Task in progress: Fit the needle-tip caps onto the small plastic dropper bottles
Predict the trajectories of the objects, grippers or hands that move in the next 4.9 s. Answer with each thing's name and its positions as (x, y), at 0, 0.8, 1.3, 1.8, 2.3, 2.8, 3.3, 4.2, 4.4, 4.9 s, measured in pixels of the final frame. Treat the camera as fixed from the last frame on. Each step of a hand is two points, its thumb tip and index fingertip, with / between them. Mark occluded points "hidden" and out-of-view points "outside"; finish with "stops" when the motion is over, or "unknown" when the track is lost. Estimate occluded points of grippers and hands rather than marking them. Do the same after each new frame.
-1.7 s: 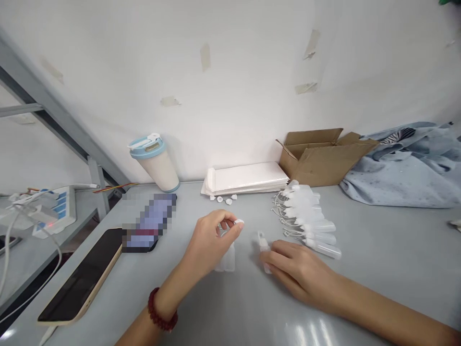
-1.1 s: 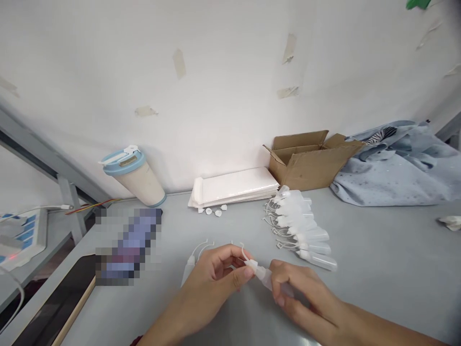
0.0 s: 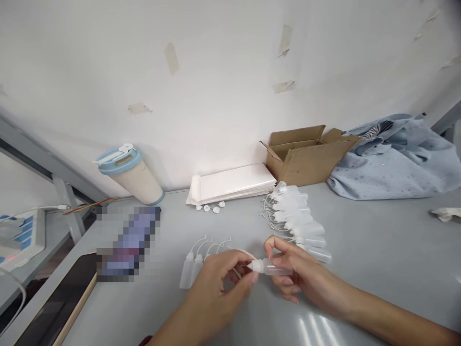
small translucent dropper bottle: (275, 268) (268, 270) (269, 275) (273, 279) (267, 282) (270, 264) (286, 202) (259, 206) stops
small translucent dropper bottle: (217, 270) (217, 270) (217, 270) (217, 270) (217, 270) (217, 270) (217, 270) (216, 279) (221, 271) (250, 260)
white needle-tip cap: (255, 265) (255, 273) (255, 275) (261, 281) (256, 281) (256, 265) (253, 238) (250, 207) stops
white needle-tip cap: (216, 210) (216, 210) (216, 210) (216, 210) (216, 210) (216, 210) (216, 214) (215, 224) (214, 225) (223, 237)
left hand: (258, 272)/(259, 275) (257, 278)/(260, 284) (257, 269)/(254, 309) (261, 289)/(259, 304) (258, 266)/(254, 313) (250, 262)/(249, 282) (213, 221)/(220, 214) (210, 228)/(219, 219) (211, 230)/(216, 221) (225, 238)/(224, 231)
right hand: (268, 256)/(273, 261) (265, 259)/(275, 282) (268, 286)/(259, 268) (267, 257)/(293, 289) (269, 291)/(263, 277) (271, 261)/(263, 269) (295, 199)/(284, 192) (221, 298)/(216, 284) (222, 294)/(219, 284) (264, 272)/(251, 273)

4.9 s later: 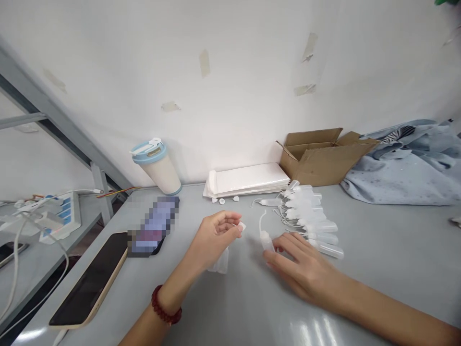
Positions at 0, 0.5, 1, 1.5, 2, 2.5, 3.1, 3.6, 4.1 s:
small translucent dropper bottle: (268, 246) (281, 255) (290, 255) (291, 254) (292, 249) (296, 251) (300, 253) (299, 256) (294, 259)
white needle-tip cap: (241, 226) (263, 243) (272, 254) (272, 249) (272, 245) (275, 250) (274, 249) (275, 252) (277, 262)
left hand: (244, 226)/(242, 221) (263, 247)/(269, 247) (267, 258)/(272, 259) (271, 248)/(266, 248) (272, 252)/(268, 249) (273, 259)/(273, 254) (280, 257)/(278, 262) (280, 253)/(276, 271) (283, 271)/(277, 276)
right hand: (279, 259)/(267, 260) (295, 273)/(287, 283) (292, 256)/(296, 272) (287, 248)/(290, 261) (289, 245)/(292, 255) (289, 245)/(292, 258) (293, 248)/(293, 262) (284, 267)/(279, 261) (284, 250)/(292, 273)

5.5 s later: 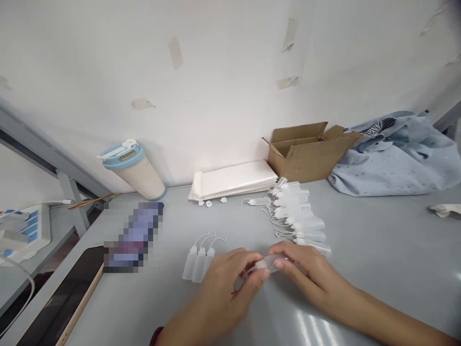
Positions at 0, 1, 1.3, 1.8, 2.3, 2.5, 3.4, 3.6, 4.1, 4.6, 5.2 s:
small translucent dropper bottle: (274, 262) (275, 260) (277, 268) (276, 267) (272, 258) (272, 257) (257, 211) stops
white needle-tip cap: (260, 265) (260, 267) (260, 267) (260, 268) (258, 256) (258, 254) (248, 209) stops
white needle-tip cap: (224, 200) (224, 200) (224, 200) (224, 200) (224, 200) (224, 200) hidden hidden (217, 203) (218, 201) (210, 212)
left hand: (263, 269)/(265, 272) (261, 272)/(251, 287) (263, 263)/(250, 293) (264, 274)/(263, 287) (259, 253)/(260, 269) (259, 249)/(251, 279) (227, 205)/(225, 199) (228, 206)/(226, 198) (221, 209)/(219, 199) (221, 209)/(220, 199) (210, 213)/(210, 213)
right hand: (274, 256)/(270, 269) (269, 258)/(271, 269) (278, 271)/(267, 277) (274, 255)/(290, 279) (266, 257)/(269, 274) (270, 258)/(264, 266) (258, 213)/(258, 211) (262, 210)/(258, 209) (233, 266)/(233, 260) (227, 292)/(218, 270) (227, 293)/(212, 273)

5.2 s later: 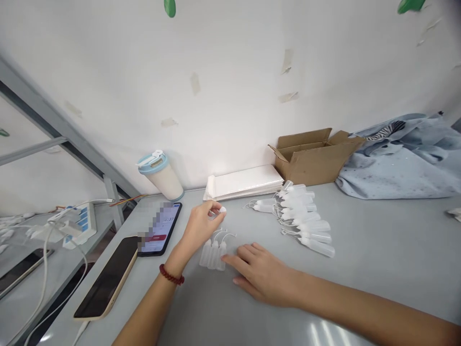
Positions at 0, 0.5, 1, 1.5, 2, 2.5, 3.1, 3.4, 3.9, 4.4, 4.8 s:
small translucent dropper bottle: (222, 258) (226, 255) (243, 246) (268, 249) (269, 260) (276, 253) (275, 256) (277, 256) (276, 251) (276, 256) (278, 248)
white needle-tip cap: (223, 210) (217, 212) (222, 214) (248, 236) (254, 251) (258, 246) (259, 245) (262, 251) (263, 248) (265, 255) (263, 247)
left hand: (222, 211)/(222, 211) (217, 215)/(218, 214) (226, 216)/(225, 214) (249, 241)/(253, 237) (256, 255)/(260, 257) (260, 246)/(267, 256) (263, 246)/(267, 261) (260, 247)/(256, 271) (264, 251)/(266, 267) (265, 262)/(271, 261) (264, 242)/(266, 270)
right hand: (237, 280)/(223, 262) (227, 276)/(221, 261) (244, 262)/(244, 261) (273, 257)/(279, 265) (273, 267)/(282, 265) (271, 256)/(272, 254) (270, 261)/(255, 240) (272, 260)/(273, 256) (270, 245)/(275, 257) (271, 242)/(279, 261) (278, 251)/(271, 247)

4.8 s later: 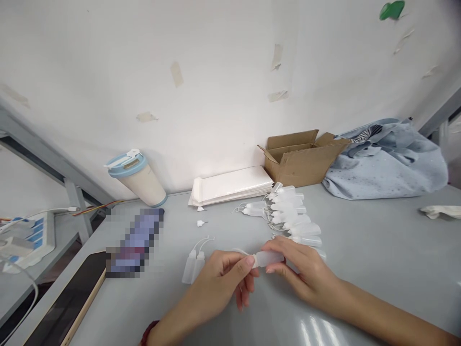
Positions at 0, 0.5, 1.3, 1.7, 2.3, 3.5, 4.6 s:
small translucent dropper bottle: (269, 259) (267, 259) (265, 263) (265, 266) (259, 207) (263, 197) (263, 197)
small translucent dropper bottle: (199, 267) (199, 267) (199, 267) (199, 267) (199, 267) (214, 263) (253, 259)
white needle-tip cap: (254, 260) (255, 262) (255, 268) (252, 269) (248, 207) (255, 198) (255, 198)
white needle-tip cap: (200, 223) (200, 223) (200, 223) (200, 223) (200, 224) (196, 226) (238, 243)
left hand: (254, 253)/(257, 284) (256, 260)/(255, 289) (256, 271)/(255, 279) (258, 261)/(252, 293) (201, 229)/(207, 221) (207, 224)/(207, 215) (246, 245)/(243, 240)
right hand: (270, 261)/(262, 256) (270, 258)/(261, 260) (267, 254)/(259, 264) (268, 267)/(256, 261) (268, 209)/(266, 209) (212, 287)/(213, 277) (262, 270)/(252, 277)

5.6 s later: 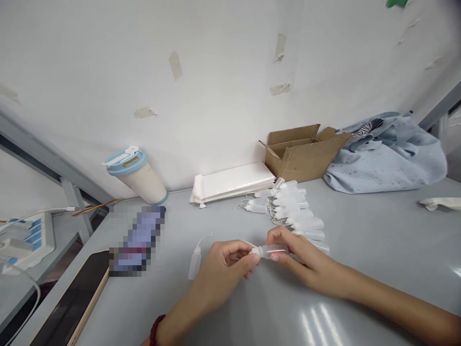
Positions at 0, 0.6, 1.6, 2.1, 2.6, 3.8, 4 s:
small translucent dropper bottle: (274, 252) (270, 253) (271, 257) (274, 258) (273, 256) (273, 264) (274, 249)
white needle-tip cap: (256, 252) (258, 252) (259, 258) (261, 259) (259, 254) (263, 265) (261, 249)
left hand: (259, 256)/(263, 263) (258, 259)/(266, 257) (258, 254)/(256, 282) (260, 265)/(259, 263) (258, 259)/(259, 264) (261, 270)/(259, 278) (250, 250)/(249, 257)
right hand: (272, 251)/(269, 252) (271, 245)/(274, 253) (271, 249)/(274, 258) (268, 238)/(275, 254) (269, 254)/(267, 270) (270, 254)/(291, 274) (267, 246)/(267, 260)

